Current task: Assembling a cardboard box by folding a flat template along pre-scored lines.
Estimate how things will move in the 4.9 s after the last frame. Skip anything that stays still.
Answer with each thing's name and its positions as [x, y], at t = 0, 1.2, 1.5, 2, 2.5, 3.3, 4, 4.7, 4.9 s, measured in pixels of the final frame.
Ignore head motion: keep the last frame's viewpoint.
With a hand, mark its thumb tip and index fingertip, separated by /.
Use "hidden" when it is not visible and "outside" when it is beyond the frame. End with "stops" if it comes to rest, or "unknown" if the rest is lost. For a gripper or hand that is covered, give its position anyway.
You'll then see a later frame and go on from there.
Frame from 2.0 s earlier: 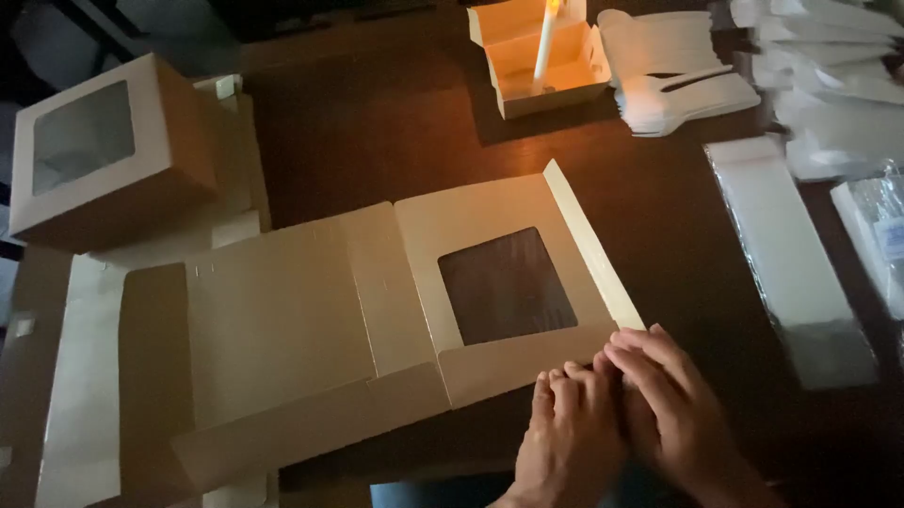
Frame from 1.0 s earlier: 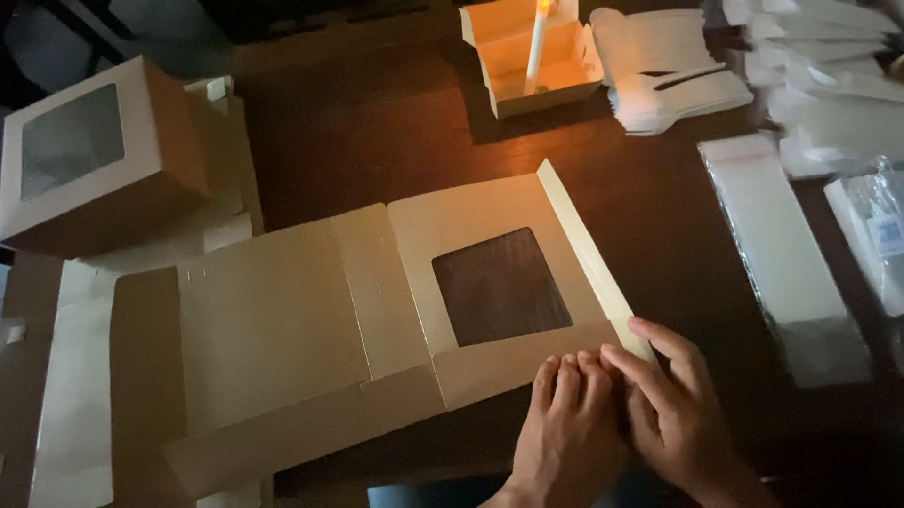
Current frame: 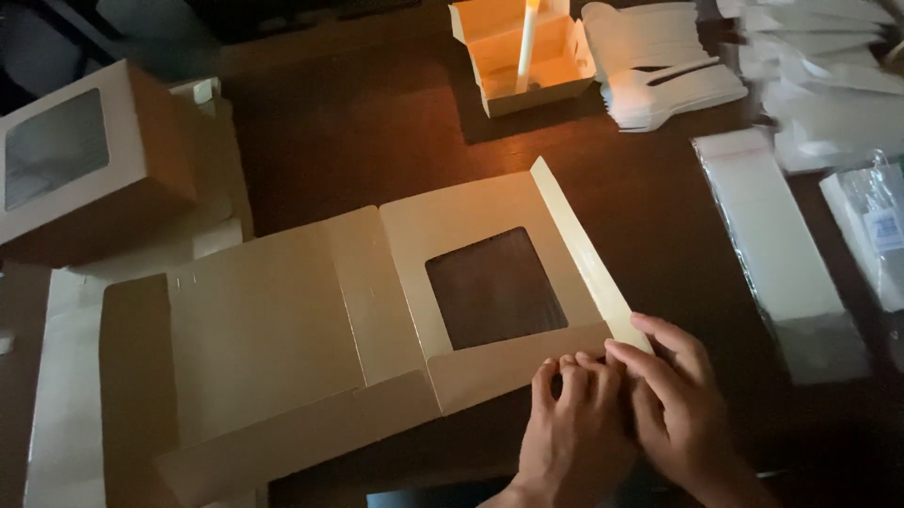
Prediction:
left hand: [623, 396]/[612, 351] [557, 412]/[568, 362] [531, 412]/[531, 373] [509, 463]/[479, 391] [508, 464]/[466, 394] [506, 447]/[472, 396] [504, 443]/[473, 396] [525, 444]/[499, 387] [553, 447]/[533, 375]
right hand: [646, 370]/[615, 344] [600, 352]/[599, 332] [600, 353]/[598, 335] [601, 355]/[597, 337] [598, 355]/[596, 335] [599, 356]/[599, 331] [598, 358]/[598, 336] [608, 362]/[608, 337] [613, 367]/[610, 343]

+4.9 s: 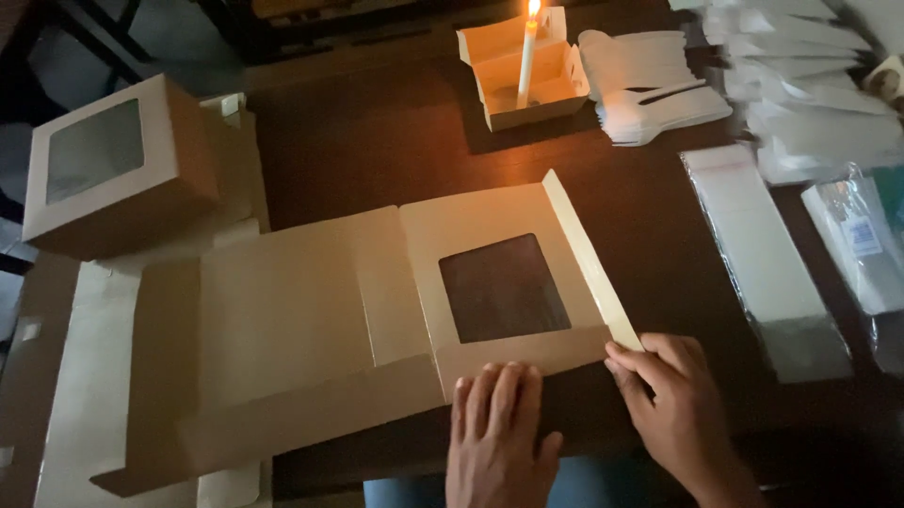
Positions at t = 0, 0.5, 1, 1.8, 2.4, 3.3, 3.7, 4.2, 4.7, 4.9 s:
flat brown cardboard box template with window: [380, 320] [399, 319] stops
left hand: [553, 444]/[535, 371] [635, 455]/[619, 374] [670, 429]/[633, 367] [638, 458]/[608, 376] [580, 473]/[549, 390] [523, 484]/[478, 407] [511, 468]/[476, 400] [560, 470]/[513, 378] [663, 434]/[632, 361] [674, 424]/[640, 352]
right hand: [612, 367]/[609, 343] [643, 384]/[634, 364] [662, 379]/[645, 350] [647, 375]/[638, 346] [634, 376]/[636, 348] [632, 376]/[635, 348] [633, 376]/[635, 350] [639, 373]/[635, 346] [658, 367]/[637, 348] [660, 368]/[642, 339]

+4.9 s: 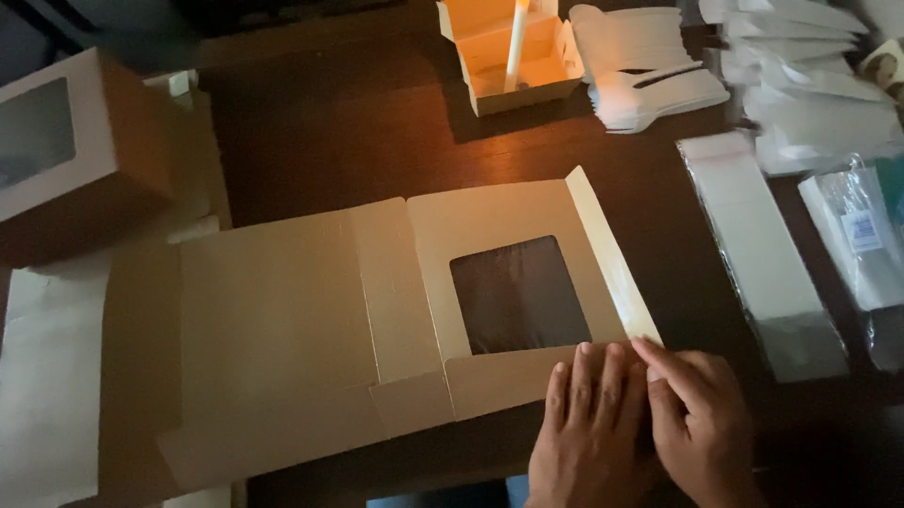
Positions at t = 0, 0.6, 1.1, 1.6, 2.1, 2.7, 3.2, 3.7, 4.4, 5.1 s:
left hand: [674, 432]/[639, 358] [651, 408]/[644, 360] [638, 447]/[598, 374] [547, 460]/[531, 395] [526, 489]/[491, 408] [497, 478]/[468, 412] [476, 436]/[465, 412] [544, 480]/[528, 398] [642, 418]/[640, 364] [641, 411]/[624, 367]
right hand: [658, 371]/[640, 342] [650, 367]/[640, 340] [638, 366]/[633, 340] [636, 369]/[632, 337] [636, 369]/[631, 339] [636, 369]/[631, 339] [636, 370]/[631, 338] [635, 370]/[629, 338] [655, 365]/[638, 334] [645, 364]/[657, 322]

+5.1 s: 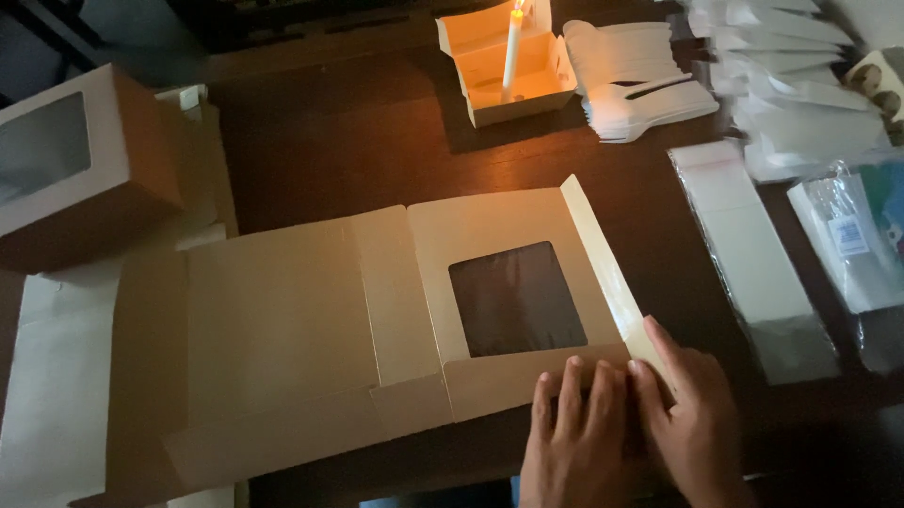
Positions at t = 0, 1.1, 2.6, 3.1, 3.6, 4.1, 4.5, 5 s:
flat brown cardboard box template with window: [384, 330] [383, 332] [402, 327] [401, 329] stops
left hand: [633, 410]/[616, 367] [520, 488]/[484, 409] [651, 475]/[637, 392] [639, 457]/[635, 396] [684, 459]/[668, 393] [667, 415]/[667, 413] [655, 412]/[657, 396] [649, 400]/[633, 389]
right hand: [638, 366]/[649, 323] [634, 370]/[648, 323] [667, 410]/[662, 372] [671, 444]/[669, 390] [671, 454]/[670, 400] [681, 430]/[667, 406] [673, 412]/[671, 394] [671, 403]/[676, 376]

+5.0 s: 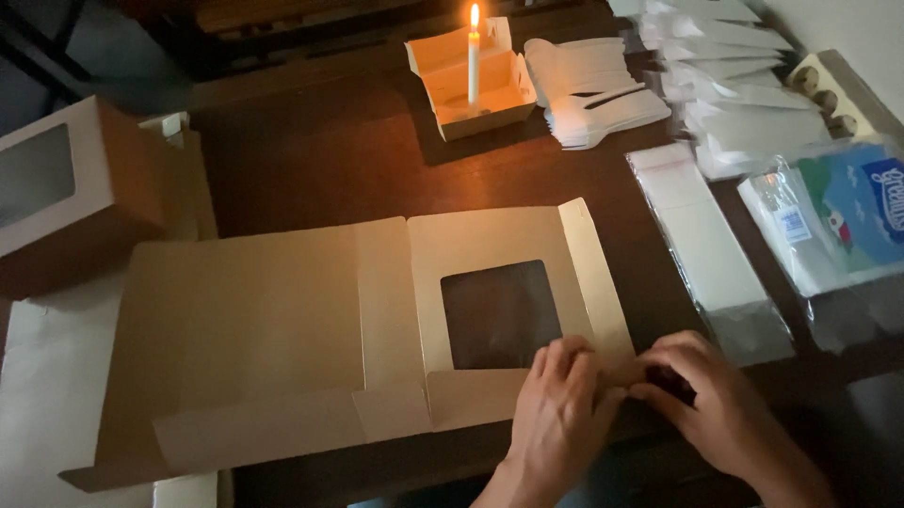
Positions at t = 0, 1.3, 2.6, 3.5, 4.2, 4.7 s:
left hand: [612, 387]/[596, 377] [606, 422]/[619, 373] [620, 434]/[632, 383] [618, 429]/[634, 388] [634, 430]/[636, 383] [640, 431]/[637, 384]
right hand: [638, 391]/[641, 365] [635, 383]/[612, 344] [645, 384]/[617, 346] [646, 385]/[613, 349] [651, 380]/[617, 348] [650, 376]/[621, 347]

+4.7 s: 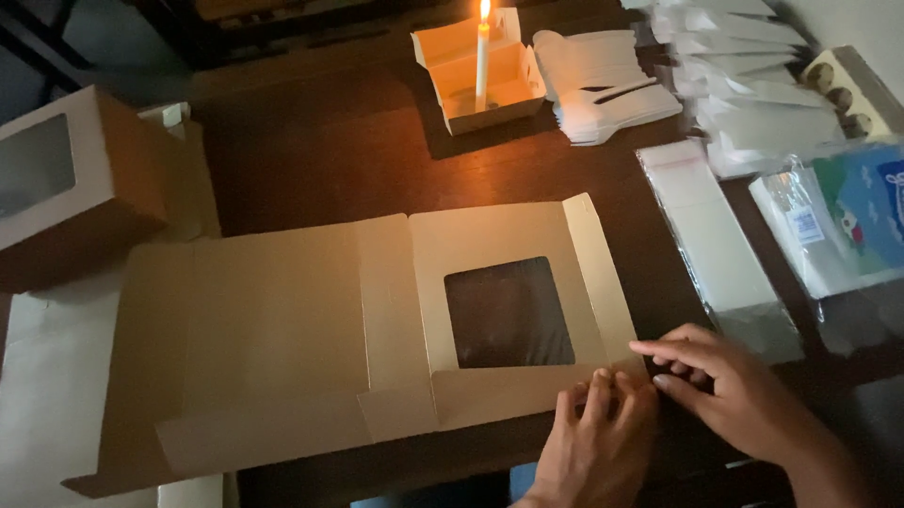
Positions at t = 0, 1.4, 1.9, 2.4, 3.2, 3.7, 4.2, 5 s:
left hand: [648, 433]/[646, 386] [620, 425]/[634, 396] [623, 437]/[633, 406] [624, 436]/[645, 388] [641, 417]/[644, 385] [640, 432]/[640, 388] [630, 435]/[640, 394] [622, 444]/[625, 391]
right hand: [658, 378]/[628, 348] [639, 390]/[621, 347] [646, 388]/[624, 346] [658, 390]/[622, 347] [662, 384]/[630, 347] [652, 384]/[628, 348] [647, 381]/[636, 347] [651, 407]/[649, 369]

